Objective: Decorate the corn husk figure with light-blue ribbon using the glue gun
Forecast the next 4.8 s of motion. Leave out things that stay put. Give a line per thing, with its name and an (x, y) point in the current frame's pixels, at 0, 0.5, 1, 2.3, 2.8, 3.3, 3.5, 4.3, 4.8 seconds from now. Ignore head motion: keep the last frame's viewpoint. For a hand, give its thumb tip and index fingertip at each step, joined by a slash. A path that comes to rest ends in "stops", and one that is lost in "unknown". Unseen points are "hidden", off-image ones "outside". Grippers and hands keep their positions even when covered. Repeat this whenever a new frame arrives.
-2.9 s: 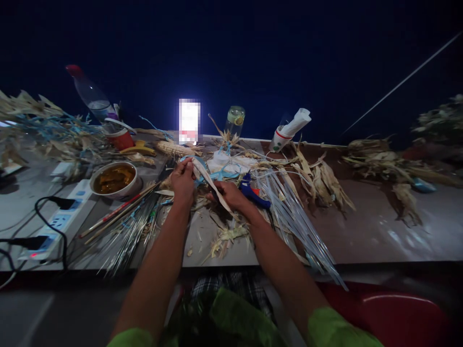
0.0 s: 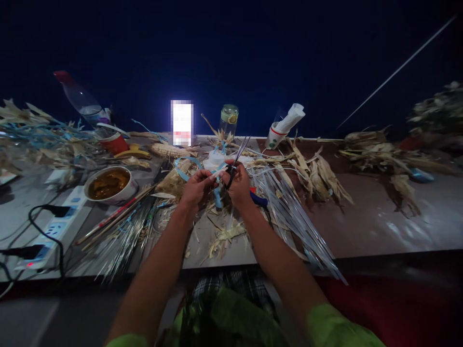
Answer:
black-handled scissors: (233, 169) (234, 168) (233, 168) (210, 183) (210, 184) (210, 184) (210, 184) (211, 183) (213, 181)
pale corn husk strip: (216, 174) (219, 174) (217, 174) (194, 169) stops
left hand: (217, 177)/(209, 176) (221, 181)/(216, 181) (218, 180)/(213, 179) (194, 164)/(190, 170) stops
right hand: (221, 172)/(227, 163) (222, 171)/(230, 162) (223, 170)/(227, 161) (206, 192)/(204, 183) (205, 193)/(204, 186) (206, 194)/(205, 187) (206, 194)/(205, 189) (206, 191)/(206, 188) (206, 189)/(206, 182)

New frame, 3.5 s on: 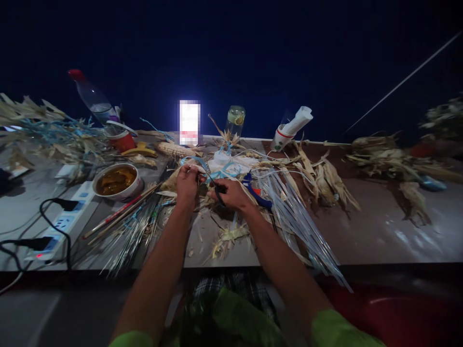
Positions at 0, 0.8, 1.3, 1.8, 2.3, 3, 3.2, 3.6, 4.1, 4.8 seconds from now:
black-handled scissors: (215, 184) (216, 184) (218, 181) (234, 172) (237, 170) (234, 169) (234, 169) (232, 172) (228, 174) (234, 171)
pale corn husk strip: (197, 169) (197, 169) (198, 170) (217, 176) (220, 175) stops
left hand: (198, 164)/(194, 169) (196, 163)/(194, 169) (198, 164)/(193, 169) (217, 176)/(210, 175) (219, 179)/(219, 180) (224, 179)/(221, 182) (224, 178)/(221, 182) (222, 181)/(217, 182) (221, 176)/(216, 180) (217, 176)/(215, 179)
right hand: (210, 194)/(209, 189) (211, 191)/(210, 188) (211, 189)/(211, 182) (221, 177)/(227, 165) (226, 171)/(232, 165) (222, 177)/(227, 166) (222, 177)/(227, 167) (219, 179)/(224, 169) (220, 180)/(224, 169) (224, 177)/(228, 169)

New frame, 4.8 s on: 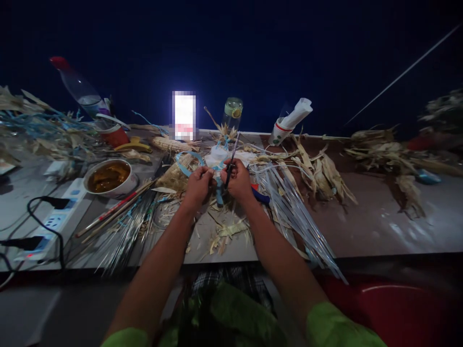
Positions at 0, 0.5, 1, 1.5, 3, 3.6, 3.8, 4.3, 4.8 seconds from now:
black-handled scissors: (231, 166) (216, 177) (209, 179) (209, 180) (221, 174) (236, 165) (239, 164) (214, 176) (210, 177)
pale corn husk strip: (218, 173) (195, 171) (192, 165) (192, 165) (192, 164) (218, 172) (220, 174) (195, 165) (187, 160)
left hand: (213, 171)/(212, 174) (196, 164)/(194, 166) (192, 162)/(189, 164) (192, 161)/(189, 164) (193, 161)/(192, 165) (218, 174)/(214, 173) (221, 179)/(216, 178) (195, 162)/(188, 163) (191, 163)/(185, 164)
right hand: (221, 172)/(225, 163) (210, 186)/(211, 174) (205, 191)/(208, 183) (204, 191)/(206, 183) (208, 177)/(212, 174) (226, 169)/(231, 159) (228, 166)/(234, 158) (206, 185)/(213, 172) (198, 186)/(209, 175)

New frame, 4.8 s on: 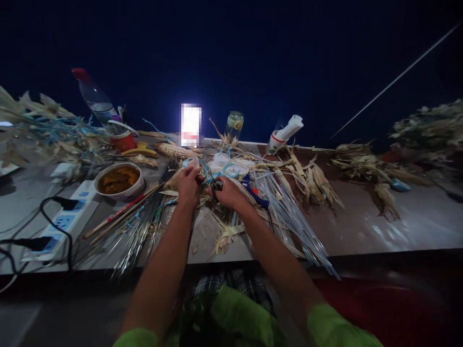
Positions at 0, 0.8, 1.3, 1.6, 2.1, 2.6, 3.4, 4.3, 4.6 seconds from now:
black-handled scissors: (214, 182) (205, 182) (202, 183) (217, 192) stops
pale corn husk strip: (195, 165) (195, 163) (196, 161) (207, 166) (216, 172) (216, 176) (219, 182) (229, 174) (233, 177)
left hand: (200, 167)/(193, 168) (197, 166)/(195, 168) (199, 164)/(195, 167) (207, 167)/(202, 169) (215, 173)/(213, 171) (218, 175)/(214, 176) (220, 174)/(215, 179) stops
right hand: (206, 189)/(214, 179) (206, 191)/(206, 182) (202, 190)/(203, 191) (215, 171)/(211, 170) (219, 172)/(217, 177) (217, 178)/(214, 180) (219, 173)/(219, 179) (231, 168)/(231, 172) (240, 163)/(240, 170)

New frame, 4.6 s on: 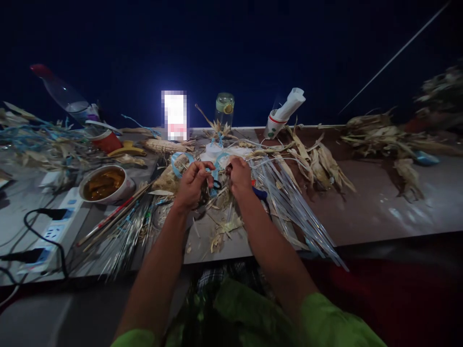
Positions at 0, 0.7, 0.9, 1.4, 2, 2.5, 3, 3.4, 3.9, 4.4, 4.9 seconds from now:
pale corn husk strip: (224, 170) (217, 169) (209, 168) (214, 169) (211, 167) (219, 160) (221, 158) (218, 156) (210, 167) (208, 162) (212, 161)
left hand: (205, 169)/(203, 174) (217, 174)/(214, 180) (213, 171)/(209, 178) (216, 173)/(212, 180) (208, 168)/(209, 172) (195, 161)/(199, 160) (184, 160)/(185, 154) (203, 157)/(200, 151) (190, 139)/(198, 142) (165, 182)/(167, 181) (177, 194)/(172, 189)
right hand: (231, 154)/(231, 162) (221, 156)/(219, 162) (209, 164)/(213, 167) (214, 162)/(218, 171) (213, 162)/(215, 170) (220, 157)/(222, 166) (223, 155)/(225, 164) (218, 158)/(221, 165) (210, 169)/(218, 176) (208, 168)/(211, 173) (210, 166)/(211, 172)

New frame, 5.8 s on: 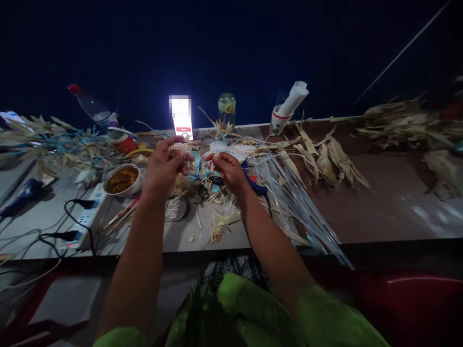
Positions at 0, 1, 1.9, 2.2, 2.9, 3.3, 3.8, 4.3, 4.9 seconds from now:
pale corn husk strip: (211, 156) (220, 159) (217, 156) (212, 160) (214, 160) (213, 161) (213, 160) (220, 152) (216, 153)
left hand: (188, 153)/(185, 140) (215, 173)/(211, 173) (214, 168)/(212, 172) (213, 166)/(213, 167) (216, 166)/(216, 170) (215, 166)/(215, 171) (215, 166)/(214, 172) (201, 162)/(203, 164) (197, 164)/(200, 165)
right hand: (214, 158)/(214, 165) (225, 150)/(224, 157) (221, 153)/(222, 160) (214, 159)/(217, 163) (216, 157)/(218, 163) (214, 161)/(216, 164) (213, 160)/(216, 166) (220, 155)/(223, 162) (216, 157)/(220, 165)

